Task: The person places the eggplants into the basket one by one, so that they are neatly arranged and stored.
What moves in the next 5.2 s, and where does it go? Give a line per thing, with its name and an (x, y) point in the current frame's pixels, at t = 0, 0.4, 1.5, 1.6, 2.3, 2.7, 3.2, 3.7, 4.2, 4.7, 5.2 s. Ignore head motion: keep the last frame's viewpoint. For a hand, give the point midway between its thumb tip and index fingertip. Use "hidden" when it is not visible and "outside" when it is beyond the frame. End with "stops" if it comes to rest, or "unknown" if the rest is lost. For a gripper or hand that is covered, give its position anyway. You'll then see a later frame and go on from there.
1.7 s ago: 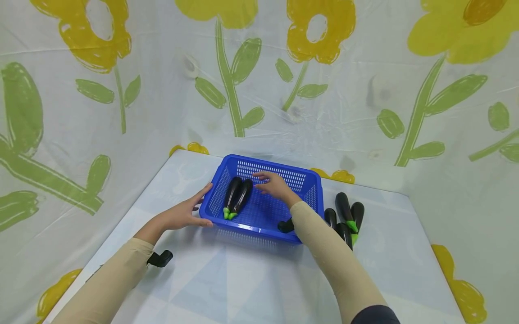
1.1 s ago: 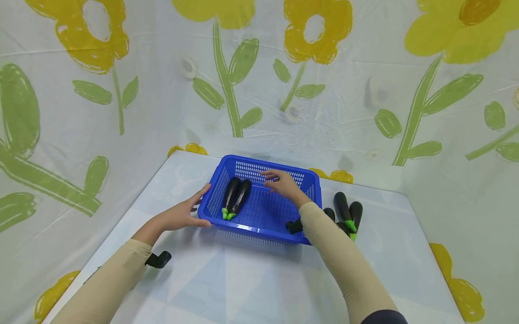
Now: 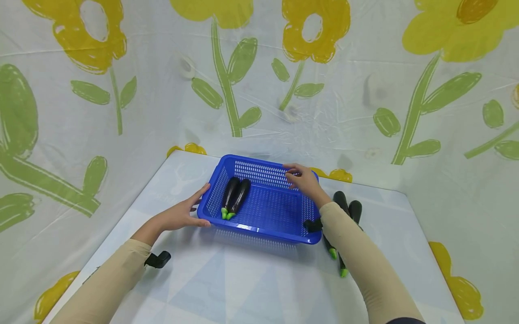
right hand: (283, 171) (288, 168) (314, 172) (316, 174) (334, 183) (345, 189) (352, 195) (355, 202) (354, 205) (354, 207) (360, 207)

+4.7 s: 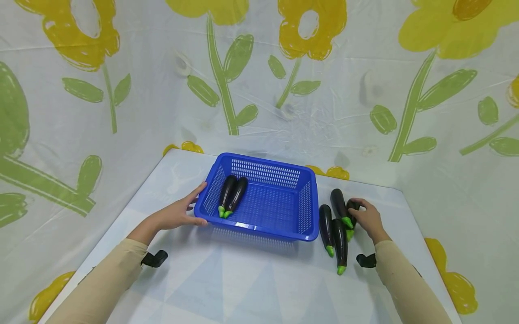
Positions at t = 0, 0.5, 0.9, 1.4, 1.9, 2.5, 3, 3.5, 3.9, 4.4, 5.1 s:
dark purple eggplant with green stem: (352, 217) (357, 220) (360, 215) (358, 210) (352, 205) (337, 194) (328, 185) (316, 181) (306, 177) (291, 178) (271, 186)
right hand: (351, 205) (357, 205) (360, 201) (359, 195) (352, 189) (336, 180) (327, 170) (314, 167) (303, 163) (288, 163) (266, 172)

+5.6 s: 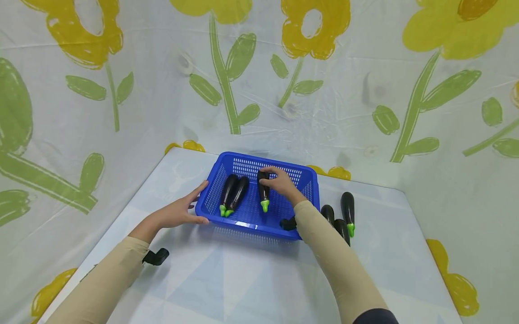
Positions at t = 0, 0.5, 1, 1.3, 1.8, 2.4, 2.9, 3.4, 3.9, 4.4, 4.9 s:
dark purple eggplant with green stem: (264, 190) (257, 195) (251, 198) stops
right hand: (258, 177) (252, 182) (250, 186) (253, 185) (260, 178) (274, 172) (286, 168) (293, 165) (303, 166) (314, 170) (325, 178)

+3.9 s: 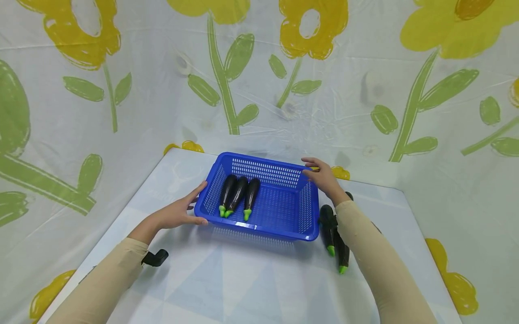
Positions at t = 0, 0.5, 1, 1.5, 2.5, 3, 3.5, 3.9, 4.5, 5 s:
dark purple eggplant with green stem: (349, 196) (349, 196) (349, 196) (349, 196) (349, 196) (345, 212) (346, 211) (347, 206) (344, 199) (338, 198)
right hand: (302, 166) (313, 170) (324, 178) (336, 185) (345, 198) (345, 200) (346, 200) (349, 196) (346, 189) (342, 186)

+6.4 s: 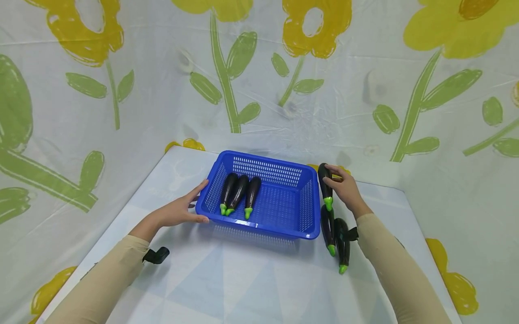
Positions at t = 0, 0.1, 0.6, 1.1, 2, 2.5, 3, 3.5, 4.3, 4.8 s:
dark purple eggplant with green stem: (326, 185) (325, 184) (317, 180) (307, 179) (292, 177) (280, 183) (273, 193) (267, 198) stops
right hand: (324, 172) (323, 171) (315, 167) (303, 166) (287, 164) (274, 170) (267, 182) (264, 186) (269, 183) (274, 179)

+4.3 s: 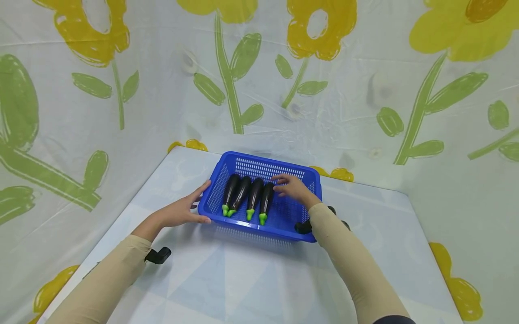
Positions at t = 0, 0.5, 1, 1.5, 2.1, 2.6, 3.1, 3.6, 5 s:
right hand: (271, 184) (277, 181) (288, 175) (300, 173) (310, 174) (321, 176) (328, 187) (336, 196) (345, 224)

